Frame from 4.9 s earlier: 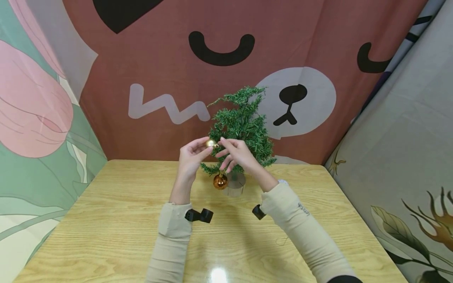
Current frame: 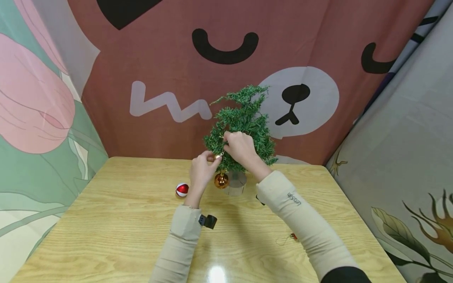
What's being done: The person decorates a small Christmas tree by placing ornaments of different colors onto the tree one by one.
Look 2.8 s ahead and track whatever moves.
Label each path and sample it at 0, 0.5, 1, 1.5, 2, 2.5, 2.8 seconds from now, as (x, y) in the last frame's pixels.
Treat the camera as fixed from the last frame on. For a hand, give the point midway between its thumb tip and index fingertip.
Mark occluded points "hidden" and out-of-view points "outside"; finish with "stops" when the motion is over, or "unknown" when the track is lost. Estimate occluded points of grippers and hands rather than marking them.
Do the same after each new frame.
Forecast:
left hand: (220, 157) (219, 157) (219, 159) (218, 159) (216, 162) (213, 166) (212, 169)
right hand: (227, 143) (226, 143) (227, 143) (229, 141) (231, 130) (237, 110) (240, 100)

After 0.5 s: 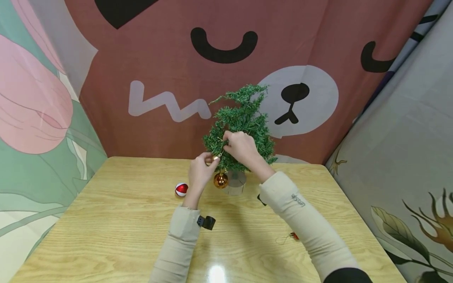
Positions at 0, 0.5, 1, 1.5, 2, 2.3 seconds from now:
left hand: (219, 157) (218, 158) (217, 159) (215, 162) (212, 166) (211, 169)
right hand: (226, 143) (227, 143) (228, 141) (230, 129) (236, 109) (239, 100)

